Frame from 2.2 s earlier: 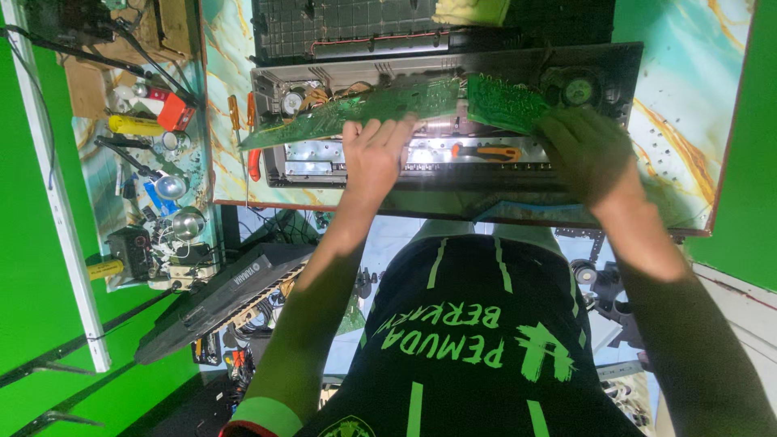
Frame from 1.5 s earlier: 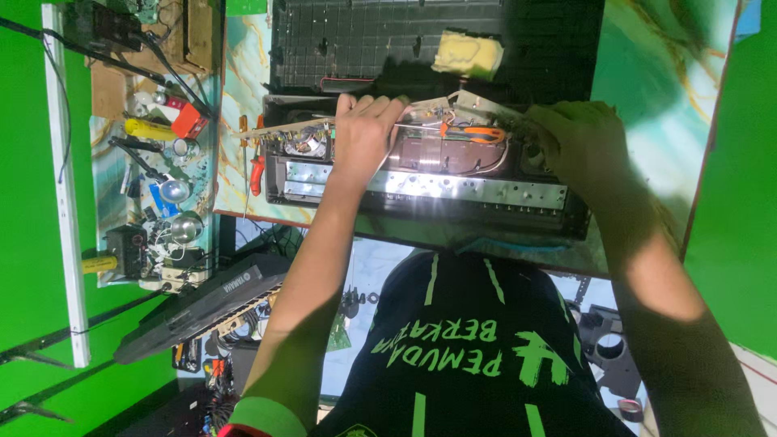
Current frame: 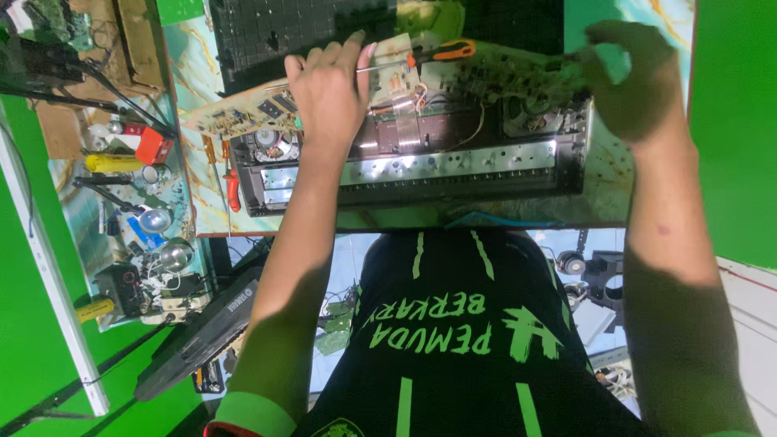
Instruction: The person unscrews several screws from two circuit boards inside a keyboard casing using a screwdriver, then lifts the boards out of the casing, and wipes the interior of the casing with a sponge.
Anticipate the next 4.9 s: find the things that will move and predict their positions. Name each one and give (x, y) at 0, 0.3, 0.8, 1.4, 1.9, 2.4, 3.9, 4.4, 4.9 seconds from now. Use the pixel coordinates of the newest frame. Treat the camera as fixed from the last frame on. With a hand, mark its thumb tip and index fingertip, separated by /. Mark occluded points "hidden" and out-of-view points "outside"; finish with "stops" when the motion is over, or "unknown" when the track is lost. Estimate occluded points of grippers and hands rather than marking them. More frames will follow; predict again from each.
long circuit board: (297, 97) (304, 93) (311, 105) (311, 105) (311, 105) (338, 109) (339, 84) (338, 65) (338, 65)
short circuit board: (510, 73) (514, 70) (516, 75) (507, 80) (506, 88) (515, 82) (505, 64) (529, 42) (529, 42)
orange and black screwdriver: (419, 57) (404, 76) (312, 110) (340, 156) (286, 177) (198, 125) (164, 69) (213, 80) (498, 196)
left hand: (367, 52)/(358, 39) (347, 72)/(341, 52) (306, 130)/(312, 133) (350, 180)/(356, 185) (297, 192)/(304, 192) (231, 140)/(224, 135) (214, 91)/(223, 100) (240, 133)/(254, 133) (442, 220)/(426, 209)
right hand: (590, 61)/(593, 38) (610, 84)/(609, 73) (624, 75)/(618, 80) (610, 81)/(606, 86) (614, 94)/(610, 90) (564, 86)/(559, 67) (528, 38)/(513, 22) (530, 86)/(526, 96) (462, 201)/(459, 201)

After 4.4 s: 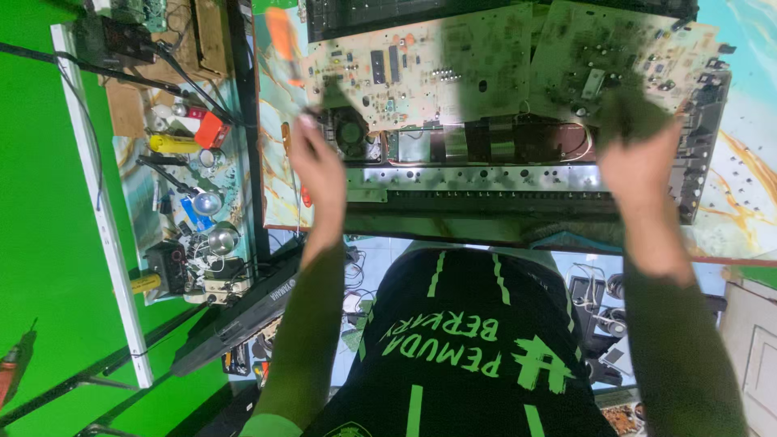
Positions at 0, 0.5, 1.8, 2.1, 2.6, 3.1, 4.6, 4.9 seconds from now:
orange and black screwdriver: (291, 67) (577, 214) (626, 206) (622, 205) (643, 202) (675, 193) (687, 211) (687, 211)
left hand: (307, 120)/(319, 121) (501, 226)/(487, 214) (471, 207)/(467, 199) (466, 205)/(466, 196) (474, 205)/(471, 199) (487, 196)/(487, 195) (514, 192)/(513, 186) (512, 184)/(517, 172)
right hand: (611, 99)/(604, 109) (521, 210)/(516, 209) (605, 217)/(602, 201) (606, 210)/(608, 196) (633, 210)/(633, 197) (644, 195)/(641, 191) (666, 187)/(669, 178) (663, 176)/(669, 161)

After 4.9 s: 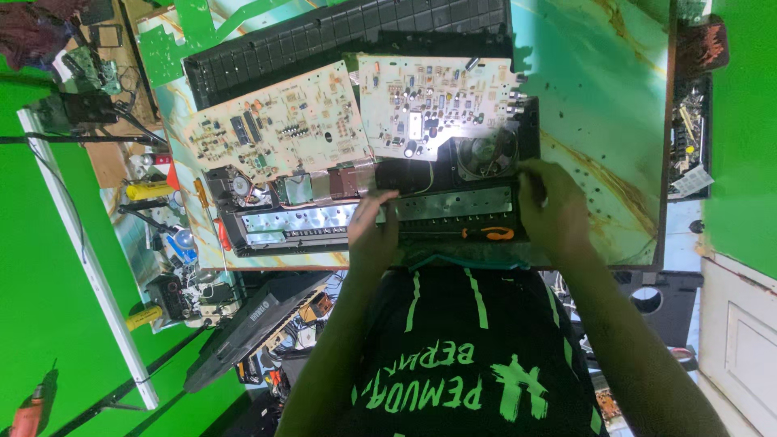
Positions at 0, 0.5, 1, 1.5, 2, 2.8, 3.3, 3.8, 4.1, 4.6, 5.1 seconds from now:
yellow sponge: hidden hidden hidden hidden outside outside outside (363, 29) (397, 137) (445, 150) (495, 80)
left hand: (390, 207)/(393, 196) (415, 183)/(399, 145) (414, 183)/(403, 148) (391, 205)/(390, 204) (325, 136)/(324, 129) outside/(333, 15) outside (340, 82)/(346, 37) (348, 148)/(355, 148) (374, 161)/(373, 164) (407, 129)/(387, 110)
right hand: (521, 178)/(523, 164) (499, 149)/(501, 123) (515, 135)/(519, 130) (497, 170)/(495, 159) (426, 59)/(422, 48) outside outside (381, 32)/(386, 21) (398, 156)/(407, 124) (439, 163)/(456, 139) (495, 117)/(514, 65)

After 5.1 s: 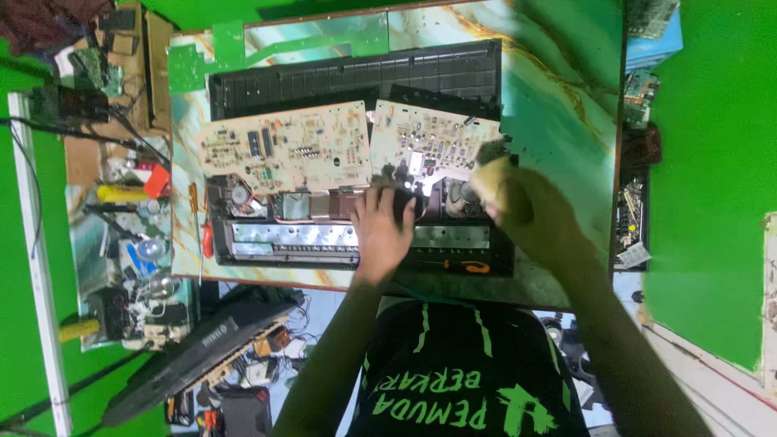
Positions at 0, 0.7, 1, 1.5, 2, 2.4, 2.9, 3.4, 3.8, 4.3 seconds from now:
yellow sponge: (493, 182) (504, 141) (501, 144) (499, 189) (485, 197) (481, 201) (442, 203) (425, 221) (409, 187) (390, 155)
left hand: (410, 204)/(394, 185) (408, 194)/(412, 173) (417, 185)/(410, 176) (418, 186)/(411, 177) (420, 187)/(413, 179) (415, 190)/(412, 177) (395, 207)/(387, 172) (375, 209)/(377, 172) (377, 211)/(377, 175) (379, 211)/(378, 178)
right hand: (490, 210)/(508, 172) (511, 156)/(505, 140) (515, 159)/(507, 138) (507, 220)/(498, 196) (489, 215)/(491, 194) (482, 217)/(483, 210) (446, 228)/(445, 207) (437, 232)/(436, 215) (420, 211)/(420, 191) (398, 178)/(397, 158)

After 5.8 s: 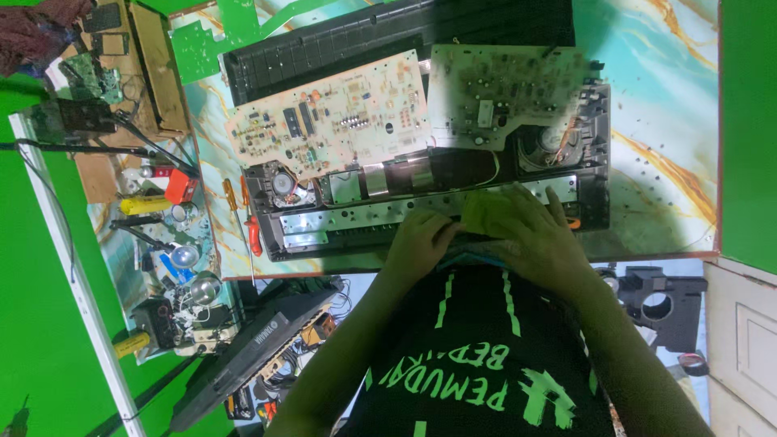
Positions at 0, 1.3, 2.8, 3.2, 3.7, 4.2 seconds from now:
short circuit board: (507, 91) (507, 91) (527, 72) (525, 71) (530, 74) (533, 76)
yellow sponge: (490, 214) (512, 219) stops
left hand: (454, 227)/(450, 216) (484, 107)/(478, 94) (478, 83)/(484, 66) (489, 82)/(487, 69) (486, 77)/(480, 66) (481, 86)/(491, 68)
right hand: (499, 246)/(497, 224) (506, 109)/(511, 103) (517, 77)/(521, 65) (515, 72)/(520, 69) (506, 79)/(513, 69) (508, 83)/(511, 72)

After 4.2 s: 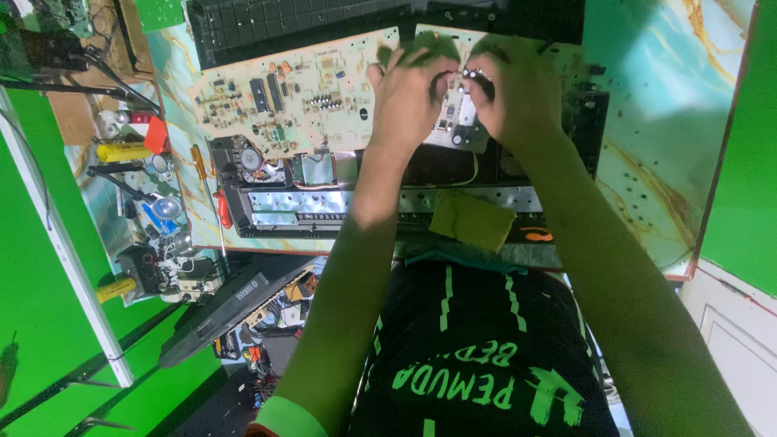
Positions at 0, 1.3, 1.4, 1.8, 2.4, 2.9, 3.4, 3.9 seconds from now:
short circuit board: (495, 81) (500, 93) (500, 98) (504, 98) (514, 98) (512, 95) (513, 94) (503, 88)
left hand: (440, 84)/(452, 65) (433, 158)/(442, 136) (435, 159)/(445, 138) (443, 148)/(455, 136) (487, 118)/(495, 107) (489, 113)/(495, 102) (492, 108)/(493, 99) (480, 149)/(484, 115)
right hand: (470, 85)/(474, 72) (488, 149)/(485, 135) (483, 151)/(481, 139) (477, 167)/(477, 152) (507, 131)/(511, 119) (508, 129)/(517, 126) (509, 130)/(513, 124) (548, 149)/(559, 142)

